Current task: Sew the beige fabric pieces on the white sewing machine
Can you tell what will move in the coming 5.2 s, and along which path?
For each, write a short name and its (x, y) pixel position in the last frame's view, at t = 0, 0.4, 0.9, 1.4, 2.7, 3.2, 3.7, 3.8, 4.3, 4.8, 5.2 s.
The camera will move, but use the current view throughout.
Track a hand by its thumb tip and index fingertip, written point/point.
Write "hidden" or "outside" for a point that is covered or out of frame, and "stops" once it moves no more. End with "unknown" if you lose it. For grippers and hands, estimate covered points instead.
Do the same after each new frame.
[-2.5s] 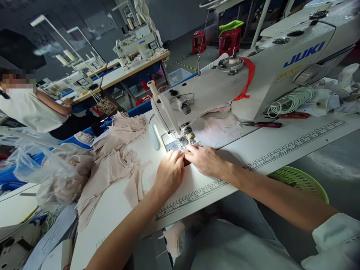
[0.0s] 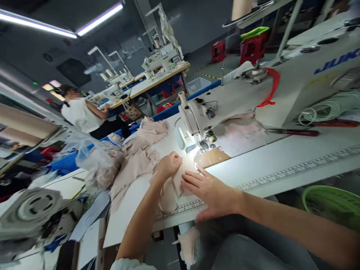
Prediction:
joined beige fabric pieces: (172, 191) (185, 241) (207, 229) hidden hidden hidden hidden hidden hidden hidden hidden
small pale pink fabric piece: hidden hidden hidden hidden (237, 138) (231, 144) (204, 158) stops
beige fabric panel: hidden hidden hidden hidden (136, 166) (131, 173) (176, 185) (177, 185) (180, 181) (178, 180) (170, 182)
left hand: (179, 159)/(177, 160) (152, 233)/(147, 242) (183, 239)/(181, 246) unknown
right hand: (192, 214)/(182, 183) (219, 238)/(220, 244) unknown

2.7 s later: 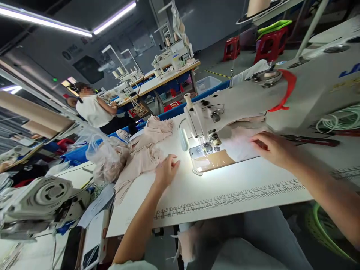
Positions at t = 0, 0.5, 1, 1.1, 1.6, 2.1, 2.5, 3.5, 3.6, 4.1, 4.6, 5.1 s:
small pale pink fabric piece: (245, 143) (237, 149) (208, 161) (208, 161) (208, 164) (207, 164) (208, 164) (206, 159) (205, 159) (204, 158) (204, 163) (194, 162)
beige fabric panel: (141, 164) (135, 170) (178, 186) (179, 186) (182, 182) (180, 181) (172, 182) (174, 170) (174, 169) (174, 167) (178, 183) (174, 196)
left hand: (176, 162)/(175, 160) (157, 163)/(156, 166) (204, 161)/(199, 165) (205, 161)/(200, 164) (203, 160)/(200, 163) (202, 159)/(200, 161) (206, 172)/(211, 165) (204, 162)/(209, 155) (204, 162)/(209, 156) (203, 159)/(208, 153) (194, 156)/(193, 155) (184, 170)/(181, 176)
right hand: (251, 143)/(250, 144) (241, 150)/(235, 150) (210, 171)/(211, 168) (210, 170)/(211, 168) (213, 167)/(217, 168) (211, 167)/(212, 166) (211, 166)/(212, 166) (214, 147)/(215, 151) (212, 143)/(215, 149) (212, 142)/(214, 148) (211, 156)/(211, 161) (187, 165)/(189, 159)

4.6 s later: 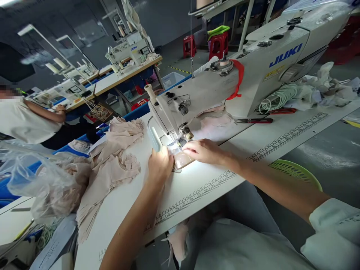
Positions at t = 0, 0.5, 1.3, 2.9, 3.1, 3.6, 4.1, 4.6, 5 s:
small pale pink fabric piece: (181, 159) (172, 161) (179, 161) (178, 162) (179, 161) (183, 159) (183, 160) (184, 160) (182, 156)
beige fabric panel: (157, 187) (155, 203) (138, 213) (138, 217) (146, 206) (163, 184) (162, 185) (151, 176) (151, 173)
beige fabric panel: hidden (102, 176) (102, 185) (143, 185) (135, 184) (138, 184) (137, 186) (136, 192) (136, 190)
left hand: (170, 154)/(169, 153) (161, 173)/(159, 180) (130, 178)/(134, 175) (154, 160)/(155, 165) (174, 157)/(171, 162) (177, 157)/(174, 160) (175, 156)/(175, 158) (180, 166)/(185, 157) (180, 157)/(184, 151)
right hand: (186, 150)/(187, 155) (164, 166)/(166, 159) (187, 153)/(189, 157) (190, 166)/(184, 167) unknown

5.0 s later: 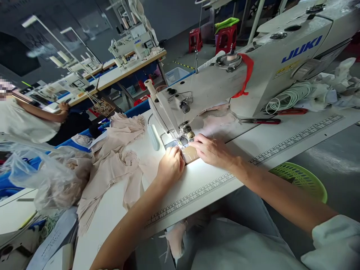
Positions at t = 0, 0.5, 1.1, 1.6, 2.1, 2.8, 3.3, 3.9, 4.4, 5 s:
small pale pink fabric piece: (183, 154) (182, 154) (182, 153) (178, 160) (179, 204) hidden hidden hidden hidden hidden
beige fabric panel: (150, 171) (150, 167) (150, 167) (157, 180) (152, 213) (188, 222) hidden hidden hidden hidden
beige fabric panel: (134, 187) (134, 185) (134, 185) (135, 183) (134, 219) (179, 231) hidden hidden hidden hidden
small pale pink fabric piece: hidden hidden hidden hidden hidden hidden (214, 130) (214, 134) (210, 139) (208, 140)
beige fabric panel: hidden hidden hidden hidden hidden hidden hidden hidden (100, 180) (94, 188)
left hand: (180, 156)/(184, 150) (181, 156)/(185, 150) (179, 154)/(183, 148) (170, 149)/(173, 144) (151, 186)/(145, 192) (172, 239)/(171, 235) (221, 202)/(226, 199) (203, 141)/(203, 146) (142, 165)/(143, 165) (123, 167)/(124, 167)
right hand: (199, 148)/(191, 148) (192, 142)/(190, 144) (188, 135)/(191, 141) (188, 143)/(189, 145) (180, 225)/(179, 221) (213, 213)/(212, 213) (227, 132)/(224, 134) (219, 139)/(219, 141) (217, 141)/(216, 143) (215, 145)/(212, 146)

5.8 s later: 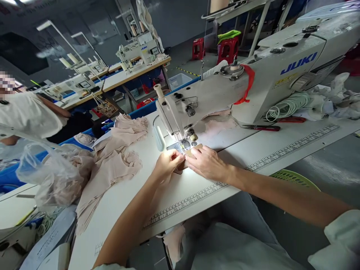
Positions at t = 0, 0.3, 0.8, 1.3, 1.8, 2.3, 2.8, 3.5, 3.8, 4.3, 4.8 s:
small pale pink fabric piece: (186, 158) (187, 159) (186, 159) (187, 160) (186, 161) (187, 160) (187, 159) (184, 155) (183, 156) (183, 155) (177, 158)
beige fabric panel: (160, 186) (163, 184) (162, 185) (162, 185) (160, 189) (146, 194) (147, 185) (148, 177) (147, 174) (147, 174) (153, 190)
left hand: (185, 156)/(180, 161) (186, 154)/(182, 161) (182, 158)/(181, 161) (181, 157)/(179, 160) (181, 158)/(179, 160) (181, 159)/(184, 159) (184, 166)/(189, 158) (183, 159)/(187, 151) (183, 159)/(187, 151) (181, 157)/(186, 151) (168, 156)/(166, 166)
right hand: (188, 162)/(190, 160) (189, 162)/(192, 163) (191, 161)/(193, 163) (194, 159)/(197, 162) (194, 158)/(194, 161) (192, 161)/(192, 163) (192, 158)/(188, 158) (196, 150)/(194, 153) (190, 138)/(193, 141) (191, 138)/(194, 143) (180, 163)/(184, 159)

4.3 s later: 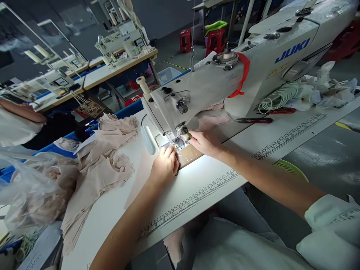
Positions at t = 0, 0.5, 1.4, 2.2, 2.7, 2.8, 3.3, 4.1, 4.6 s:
small pale pink fabric piece: (177, 155) (171, 158) (174, 167) (179, 164) (175, 164) (174, 164) (178, 162) (178, 162) (182, 160)
beige fabric panel: (138, 180) (147, 197) (138, 209) (136, 212) (139, 211) (141, 211) (163, 187) (164, 185) (147, 184)
beige fabric panel: hidden (94, 180) (82, 198) (110, 196) (129, 195) (126, 190) (134, 184) (132, 190) (131, 197)
left hand: (175, 157)/(180, 150) (161, 158)/(159, 168) (121, 182)/(126, 177) unknown
right hand: (184, 136)/(188, 141) (174, 163)/(179, 159) (180, 158)/(183, 160) (196, 153)/(187, 157) (191, 166)/(183, 168) (188, 167)/(181, 168) (191, 165)/(185, 168) (191, 160)/(185, 161) (192, 156)/(184, 156)

